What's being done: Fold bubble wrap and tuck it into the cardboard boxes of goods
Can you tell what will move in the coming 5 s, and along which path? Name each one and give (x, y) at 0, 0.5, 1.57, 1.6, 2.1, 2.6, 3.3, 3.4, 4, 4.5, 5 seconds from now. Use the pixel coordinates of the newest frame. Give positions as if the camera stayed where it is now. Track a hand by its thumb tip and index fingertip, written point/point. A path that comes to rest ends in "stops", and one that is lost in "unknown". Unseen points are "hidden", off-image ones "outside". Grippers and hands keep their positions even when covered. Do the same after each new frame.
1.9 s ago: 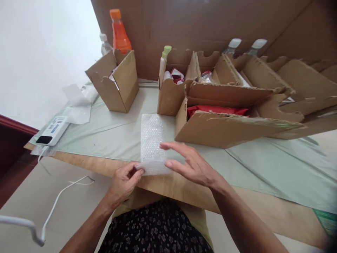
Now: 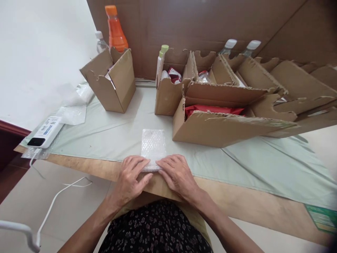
long bubble wrap sheet: (153, 150) (154, 145) (278, 64) (263, 71) (192, 115) (194, 115) (235, 128) (245, 131) (117, 144) (131, 128) hidden
cardboard box of red snack bags: (221, 117) (221, 117) (221, 117) (221, 117) (221, 117) (221, 117) outside outside (136, 127) (125, 108) (142, 82)
left hand: (148, 169)/(150, 161) (137, 156)/(135, 148) (201, 123)/(207, 117) (200, 124)/(206, 122) (196, 131)/(204, 130) (188, 136)/(174, 108) (252, 143)/(227, 80) (246, 161)/(226, 104) (133, 168)/(116, 149) (141, 160)/(124, 139) (150, 119)/(141, 100)
right hand: (160, 169)/(155, 166) (159, 157)/(155, 152) (299, 67)/(303, 66) (280, 72)/(284, 73) (192, 119)/(200, 123) outside/(334, 112) outside outside (163, 130)/(166, 111) (148, 112)/(148, 102) (154, 120)/(153, 115)

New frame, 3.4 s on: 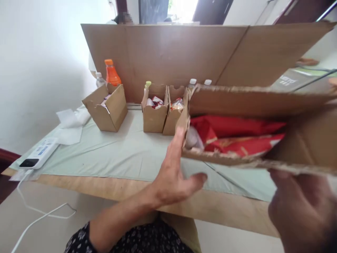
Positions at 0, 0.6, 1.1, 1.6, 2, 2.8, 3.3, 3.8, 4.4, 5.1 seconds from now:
long bubble wrap sheet: (194, 139) (107, 157) (120, 144) hidden hidden hidden hidden hidden hidden hidden
cardboard box of red snack bags: (247, 134) (124, 142) (115, 127) (130, 107) stops
cardboard box of white and purple packs: (106, 108) (106, 108) (106, 108) (106, 108) (106, 108) (98, 131) (147, 157) (194, 133) (192, 133) (190, 134)
short bubble wrap sheet: (68, 136) (68, 136) (68, 136) (68, 136) (68, 136) (68, 136) (68, 136) (68, 136) (69, 135) (136, 159)
left hand: (194, 159)/(178, 123) (121, 177)/(107, 161) (129, 171)/(114, 152) (137, 135)/(130, 121) (122, 158)/(122, 147) (81, 168)/(68, 161) (127, 173)/(118, 161) (158, 149)/(155, 135) (75, 140)/(78, 138) (162, 159)/(161, 149)
right hand: (257, 151)/(259, 140) (144, 143)/(148, 129) (134, 130)/(135, 121) (141, 136)/(141, 132) (133, 135)/(130, 128) (114, 140)/(119, 144) (179, 168)/(176, 157) unknown

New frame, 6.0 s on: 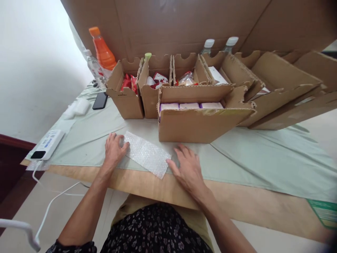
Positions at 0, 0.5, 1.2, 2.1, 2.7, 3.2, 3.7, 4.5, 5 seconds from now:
short bubble wrap sheet: (147, 154) (176, 164) (184, 164) (173, 165) (181, 192) (192, 183) (189, 181) (191, 178) (191, 177)
left hand: (126, 142)/(124, 138) (148, 160)/(144, 146) (159, 165)/(165, 158) (149, 154)/(150, 155) (162, 194)/(165, 178) (165, 201)/(169, 175) (170, 186)/(174, 171) (171, 184)/(176, 168) (171, 196)/(182, 182)
right hand: (170, 158)/(172, 152) (212, 161)/(213, 154) (213, 170)/(214, 157) (195, 160)/(194, 160) (206, 175)/(209, 157) (191, 204)/(189, 194) (194, 193)/(199, 178) (202, 207)/(203, 193) (200, 202)/(190, 193)

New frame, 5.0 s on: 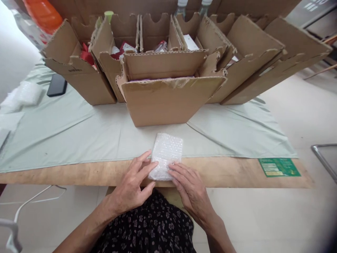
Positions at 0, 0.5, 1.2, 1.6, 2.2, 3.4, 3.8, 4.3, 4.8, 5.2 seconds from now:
short bubble wrap sheet: (166, 157) (169, 155) (169, 152) (168, 152) (171, 159) (171, 156) (165, 161) (164, 155) (159, 161) (163, 156)
left hand: (150, 178)/(159, 163) (155, 165)/(159, 160) (156, 157)/(156, 146) (155, 160)/(157, 146) (152, 167)/(158, 165) (156, 156)/(160, 154) (149, 176)/(158, 166) (152, 161)/(153, 156) (152, 163)/(154, 157) (149, 164)/(148, 157)
right hand: (177, 178)/(167, 172) (179, 171)/(180, 156) (180, 157)/(181, 147) (180, 158)/(181, 147) (182, 173)/(178, 169) (178, 155)/(178, 151) (174, 178)/(170, 176) (174, 170)/(172, 163) (167, 168)/(164, 160) (169, 161)/(165, 156)

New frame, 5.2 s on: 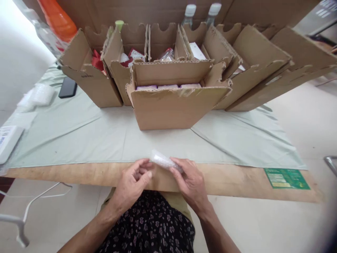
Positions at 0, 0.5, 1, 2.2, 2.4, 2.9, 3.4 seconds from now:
short bubble wrap sheet: (165, 162) (168, 167) hidden (147, 159) (148, 155) (177, 148) (177, 81)
left hand: (151, 168)/(150, 161) (160, 170)/(158, 161) (140, 114)/(145, 111) (137, 161)/(142, 149) (126, 160)/(121, 128) (134, 166)/(133, 168) (129, 73)/(138, 63)
right hand: (171, 167)/(167, 161) (183, 172)/(175, 166) unknown

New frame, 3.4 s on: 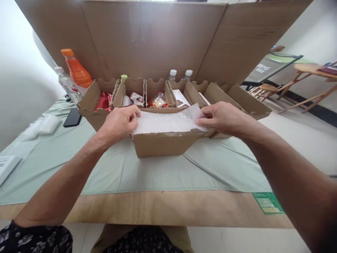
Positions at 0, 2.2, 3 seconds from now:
cardboard box of white and purple packs: (166, 135) (166, 108) (43, 139)
short bubble wrap sheet: (167, 122) (152, 93) (37, 138)
left hand: (132, 116)/(139, 110) (110, 132)/(88, 94) (49, 160)/(4, 161)
right hand: (198, 121)/(204, 124) (194, 115)/(191, 114) (72, 147)/(78, 126)

